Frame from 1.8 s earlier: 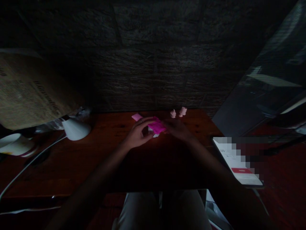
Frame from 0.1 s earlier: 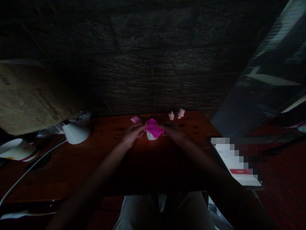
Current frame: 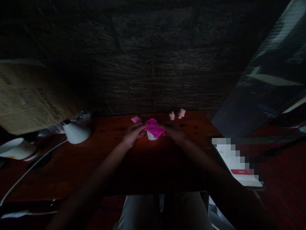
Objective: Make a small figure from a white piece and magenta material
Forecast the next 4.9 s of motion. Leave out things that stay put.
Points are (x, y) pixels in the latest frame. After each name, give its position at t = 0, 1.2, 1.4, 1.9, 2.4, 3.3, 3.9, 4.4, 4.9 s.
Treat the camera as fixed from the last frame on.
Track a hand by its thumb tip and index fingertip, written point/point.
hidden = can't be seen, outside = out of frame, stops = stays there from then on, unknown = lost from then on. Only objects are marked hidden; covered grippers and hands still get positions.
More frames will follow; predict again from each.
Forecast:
left hand: (150, 124)/(147, 127) (150, 125)/(147, 130) (151, 125)/(148, 129) (150, 125)/(148, 129) (150, 125)/(149, 126) (149, 124)/(148, 117) (152, 137)/(155, 132) (153, 132)/(154, 133) (153, 134)/(153, 133)
right hand: (156, 124)/(159, 129) (156, 124)/(157, 127) (156, 124)/(158, 128) (156, 123)/(158, 130) (156, 124)/(156, 124) (155, 124)/(155, 121) stops

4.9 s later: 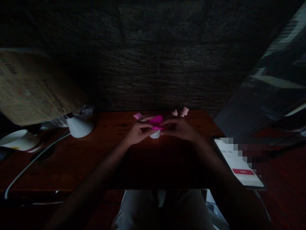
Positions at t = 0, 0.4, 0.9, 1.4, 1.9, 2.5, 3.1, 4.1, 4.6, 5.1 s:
magenta modeling clay: (156, 122) (156, 122) (155, 121) (159, 119) (165, 111) (155, 115) (156, 118) (155, 119) (159, 122) (140, 122)
left hand: (156, 131)/(156, 131) (156, 132)/(157, 130) (160, 135)/(156, 115) (160, 134)/(159, 123) (159, 134)/(154, 114) (155, 126)/(150, 108) (151, 122)/(155, 114) (154, 121)/(153, 124) (152, 138)/(158, 116) (153, 122)/(147, 118)

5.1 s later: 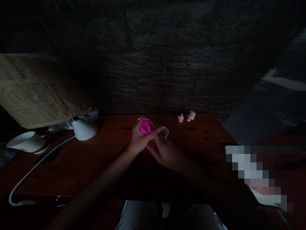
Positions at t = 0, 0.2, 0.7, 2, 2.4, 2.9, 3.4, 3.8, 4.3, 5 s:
magenta modeling clay: (145, 127) (134, 123) (136, 129) (186, 124) (191, 128) (182, 130) (188, 135) (184, 131) (189, 127) (170, 135)
left hand: (159, 128)/(152, 123) (141, 113)/(137, 112) (141, 109)/(138, 130) (156, 133)/(158, 110) (152, 127)/(158, 116) (159, 135)/(167, 122) (164, 138)/(172, 126) (165, 138)/(172, 126) (171, 137)/(179, 123) (147, 120)/(162, 111)
right hand: (149, 147)/(146, 134) (156, 139)/(151, 134) (170, 117)/(166, 127) (184, 111)/(182, 116) (189, 106)/(189, 124) (176, 117)/(177, 114) (193, 105)/(191, 130) (186, 105)/(187, 125) (199, 106)/(191, 110) (176, 119)/(173, 115)

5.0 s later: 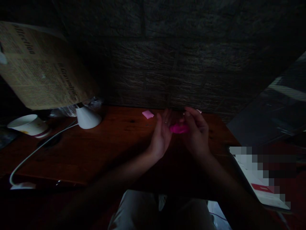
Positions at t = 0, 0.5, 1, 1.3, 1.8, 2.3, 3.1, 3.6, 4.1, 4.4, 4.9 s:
magenta modeling clay: (179, 129) (171, 136) (171, 135) (175, 134) (174, 134) (168, 136) (176, 126) (179, 119) (177, 117) (176, 117) (176, 121)
left hand: (156, 112)/(172, 104) (160, 114)/(175, 110) (159, 113)/(180, 110) (160, 113)/(177, 108) (168, 124)/(175, 106) (164, 128)/(178, 113) (169, 118)/(179, 115) (176, 124)/(177, 116) (179, 128)/(175, 111) (178, 127)/(176, 115) (179, 129)/(175, 118)
right hand: (187, 112)/(183, 109) (171, 119)/(165, 118) (176, 118)/(167, 114) (182, 114)/(175, 108) (175, 117)/(169, 111) (170, 122)/(160, 117) (178, 117)/(175, 116) (185, 111)/(176, 117) (177, 118)/(177, 117) (178, 119)/(176, 110) (173, 126)/(174, 113)

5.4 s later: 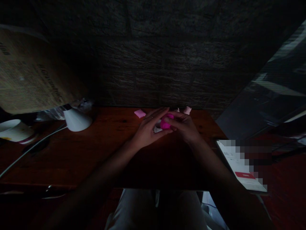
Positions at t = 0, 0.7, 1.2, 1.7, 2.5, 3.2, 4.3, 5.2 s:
left hand: (171, 134)/(171, 111) (167, 125)/(166, 112) (170, 130)/(170, 110) (168, 126)/(169, 111) (170, 125)/(166, 125) (171, 133)/(171, 109) (168, 131)/(171, 122) (169, 134)/(168, 110)
right hand: (164, 120)/(162, 115) (167, 115)/(165, 110) (168, 115)/(164, 111) (166, 118)/(164, 110) (166, 118)/(163, 111) (171, 112)/(168, 111) (168, 115)/(166, 119) (166, 116)/(165, 121)

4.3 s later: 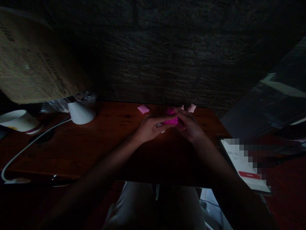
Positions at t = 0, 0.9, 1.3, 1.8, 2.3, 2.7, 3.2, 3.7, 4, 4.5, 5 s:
magenta modeling clay: (171, 118) (169, 119) (169, 119) (168, 120) (166, 118) (162, 113) stops
left hand: (173, 127)/(176, 119) (173, 131)/(173, 106) (170, 126)/(172, 110) (169, 126)/(173, 110) (170, 122)/(171, 109) (166, 113)/(166, 118) (169, 119)/(169, 106) (167, 116)/(170, 104) (166, 119)/(170, 110) (170, 123)/(168, 102) (168, 119)/(167, 109)
right hand: (174, 111)/(171, 115) (173, 111)/(171, 117) (173, 111)/(170, 117) (173, 111)/(171, 120) (174, 108)/(169, 118) (163, 121)/(162, 107) (164, 119)/(163, 107) (165, 119)/(165, 105) (164, 121)/(162, 110) (165, 119)/(163, 109) (165, 120)/(164, 106)

